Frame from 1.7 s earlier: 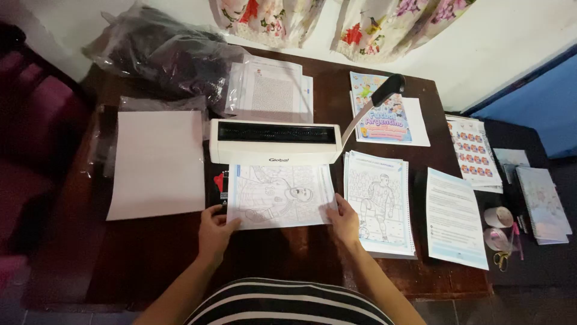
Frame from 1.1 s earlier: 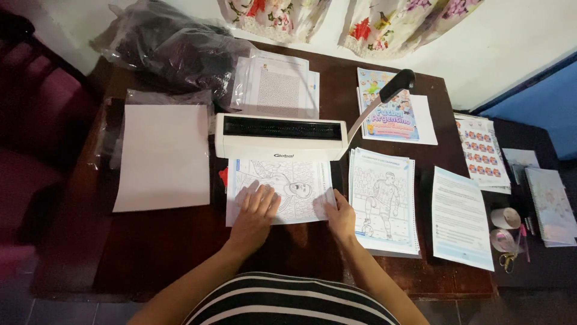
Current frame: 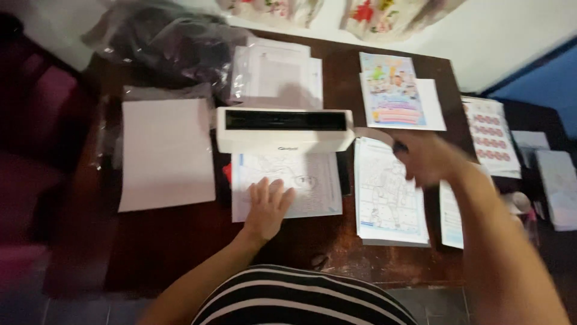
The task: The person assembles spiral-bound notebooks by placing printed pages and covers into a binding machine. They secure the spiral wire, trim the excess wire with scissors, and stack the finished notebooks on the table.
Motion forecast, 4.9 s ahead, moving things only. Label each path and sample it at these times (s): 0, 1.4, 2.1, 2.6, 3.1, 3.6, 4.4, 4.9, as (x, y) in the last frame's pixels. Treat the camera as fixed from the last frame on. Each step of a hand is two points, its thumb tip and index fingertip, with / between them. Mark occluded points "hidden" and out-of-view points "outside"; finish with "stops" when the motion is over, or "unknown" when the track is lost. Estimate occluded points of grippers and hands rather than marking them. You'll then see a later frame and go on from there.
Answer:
coloring and sticker-illustration sheets: (287, 185) (381, 180) (387, 192) stops
text sheet with blue borders: (452, 215) (477, 206) (495, 206) (514, 206) (362, 203) (296, 188) (290, 183) (290, 184)
binding machine lever with black grip: (410, 153) (406, 72) stops
left hand: (281, 207)/(291, 188) (344, 188)/(341, 178) (360, 193)/(344, 176) (407, 234)/(389, 227) (298, 218)/(282, 193) (250, 195)/(227, 175) (274, 210)/(280, 184) (278, 214)/(281, 183)
right hand: (396, 157)/(394, 150) (468, 224)/(482, 219) (482, 209)/(486, 207) (469, 226)/(472, 224) (392, 220)/(399, 212) (346, 208)/(352, 200) (336, 207)/(344, 199) (335, 207)/(341, 198)

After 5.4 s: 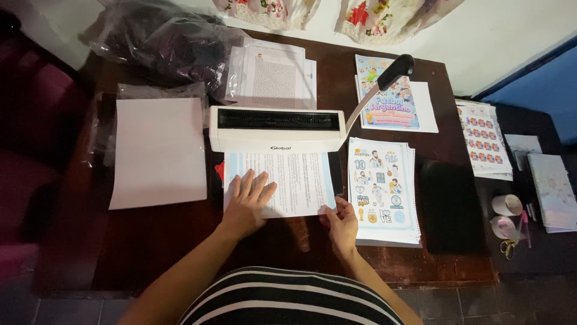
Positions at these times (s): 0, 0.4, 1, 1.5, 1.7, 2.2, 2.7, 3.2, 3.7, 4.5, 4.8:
text sheet with blue borders: (279, 183) (279, 184) (278, 185) (276, 183) (277, 183) (280, 186) (352, 189) (374, 186) (346, 175) stops
black back cover: (452, 208) (452, 208) (452, 208) (452, 208) (452, 208) (452, 208) (452, 208) (443, 209) (504, 196) (382, 194) (383, 196)
notebook page stack with colorful cover: (413, 196) (413, 196) (413, 196) (413, 196) (413, 196) (413, 196) (413, 196) (413, 196) (413, 196) (392, 198) (397, 200)
binding machine lever with black grip: (395, 72) (395, 72) (395, 72) (398, 176) (358, 228) (390, 74) stops
left hand: (268, 216)/(272, 183) (276, 216)/(271, 184) (265, 220)/(272, 184) (268, 219)/(269, 182) (269, 219)/(270, 183) (265, 228)/(275, 187) (311, 208)/(308, 198) (353, 193)/(346, 185) (344, 213)/(331, 195) (352, 209)/(337, 204) (356, 207)/(343, 202)
right hand: (327, 208)/(334, 199) (329, 209)/(337, 199) (439, 65)/(452, 41) (383, 166)/(381, 154) (349, 221)/(364, 193) (382, 72)/(403, 36) (453, 220)/(472, 214) (453, 243)/(489, 246) (527, 229)/(536, 224) (364, 255)/(371, 223) (366, 254)/(374, 223)

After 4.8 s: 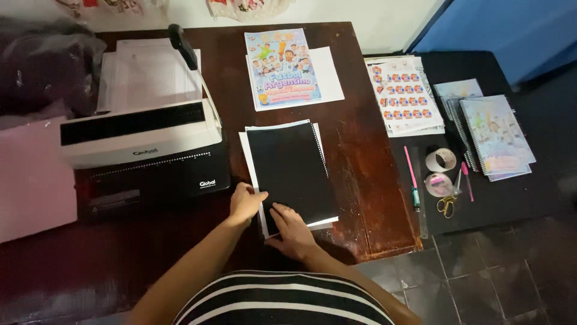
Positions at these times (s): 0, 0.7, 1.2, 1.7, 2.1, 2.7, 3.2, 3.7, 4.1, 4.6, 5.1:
notebook page stack with colorful cover: (287, 181) (288, 158) (195, 157) (189, 165) (188, 160) (196, 147) (198, 146) (197, 146) (188, 150) (179, 159) (182, 154)
left hand: (265, 194)/(253, 191) (216, 165)/(195, 136) (119, 169)/(109, 153) (118, 169)/(105, 150) (124, 167)/(120, 157) (119, 163)/(115, 152) (126, 175)/(118, 161) (115, 171)/(104, 159) (120, 151)/(118, 138) (110, 163)/(104, 149) (116, 164)/(113, 157)
right hand: (268, 243)/(272, 208) (345, 176)/(345, 169) (227, 166)/(229, 158) (209, 174)/(212, 165) (210, 170)/(213, 163) (220, 166)/(221, 158) (218, 165)/(218, 159) (220, 165)/(219, 160) (206, 167)/(210, 159) (202, 173)/(204, 164) (207, 168)/(208, 163)

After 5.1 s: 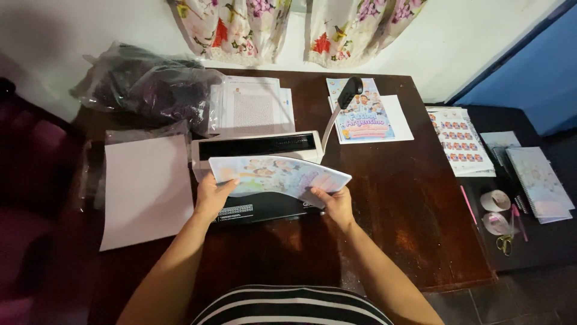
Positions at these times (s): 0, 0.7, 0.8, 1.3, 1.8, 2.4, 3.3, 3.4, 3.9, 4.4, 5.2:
notebook page stack with colorful cover: (279, 177) (304, 172) (307, 173) (283, 176) (283, 180) (286, 170) (276, 175) (277, 176) (268, 177) (284, 174) (282, 169)
left hand: (236, 181)/(232, 174) (243, 181)/(238, 165) (242, 183)/(238, 165) (238, 183)/(236, 176) (249, 165)/(245, 156) (253, 175)/(253, 163) (256, 185)/(254, 175) (256, 187)/(254, 176) (257, 188)/(256, 177) (258, 187)/(248, 162) (234, 164)/(220, 152)
right hand: (314, 191)/(314, 186) (245, 187)/(219, 158) (245, 187)/(220, 156) (320, 185)/(327, 166) (328, 182)/(334, 137) (307, 176)/(308, 166) (299, 186)/(300, 174) (306, 182)/(318, 159) (295, 180)/(290, 147) (309, 180)/(324, 148) (308, 172)/(312, 160)

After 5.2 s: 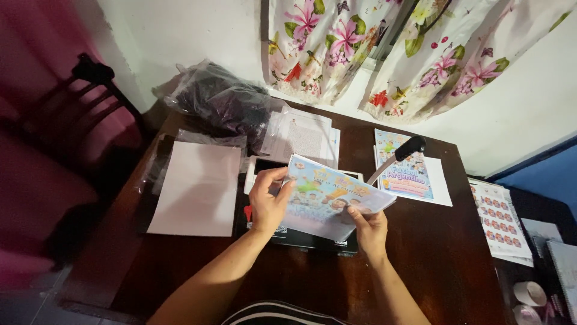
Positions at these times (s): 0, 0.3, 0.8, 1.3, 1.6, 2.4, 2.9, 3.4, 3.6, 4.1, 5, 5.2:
black back cover: hidden hidden hidden hidden hidden hidden hidden hidden hidden hidden (368, 157) (348, 169)
notebook page stack with colorful cover: (331, 199) (331, 200) (327, 200) (328, 199) (328, 200) (327, 197) (326, 197) (324, 200) (325, 196) (343, 190) (349, 183) (331, 198)
left hand: (292, 183)/(284, 170) (295, 183)/(284, 174) (294, 174)/(290, 169) (297, 185)/(289, 159) (300, 186)/(279, 149) (292, 177)/(285, 160) (291, 175)/(286, 156) (300, 178)/(298, 165) (300, 175)/(297, 166) (303, 166)/(298, 157) (290, 182)/(293, 164) (287, 195)/(286, 175)
right hand: (351, 209)/(357, 198) (351, 209)/(355, 198) (348, 211)/(351, 201) (345, 212)/(351, 199) (341, 214)/(361, 195) (343, 210)/(355, 198) (343, 209)/(355, 197) (342, 210)/(353, 198) (346, 214)/(360, 199) (355, 245)/(357, 228) (380, 219)/(382, 209) (362, 224)/(362, 218)

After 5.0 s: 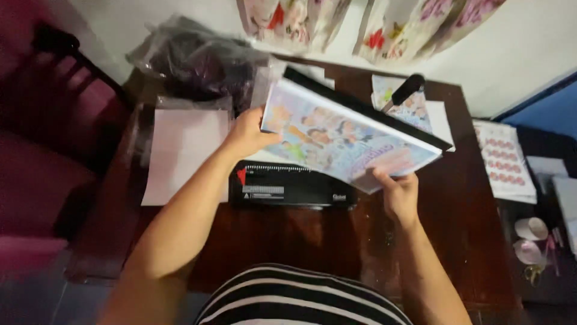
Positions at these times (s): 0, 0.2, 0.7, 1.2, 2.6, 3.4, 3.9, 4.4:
black back cover: (361, 107) (341, 123) (323, 150) hidden hidden hidden hidden hidden
notebook page stack with colorful cover: (344, 137) (327, 155) (320, 168) (316, 170) (298, 131) (307, 134) (302, 134) (302, 134)
left hand: (280, 142)/(281, 123) (279, 156)/(276, 136) (274, 167)/(274, 155) (270, 162)/(268, 146) (252, 131)/(253, 118) (252, 120)/(248, 105) (199, 109)/(199, 104) (261, 80)/(256, 58)
right hand: (377, 172)/(379, 161) (360, 178)/(360, 172) (348, 190)/(349, 184) (344, 194)/(347, 187) (326, 165)/(325, 160) (341, 159)/(329, 157) (373, 180)/(362, 183) unknown

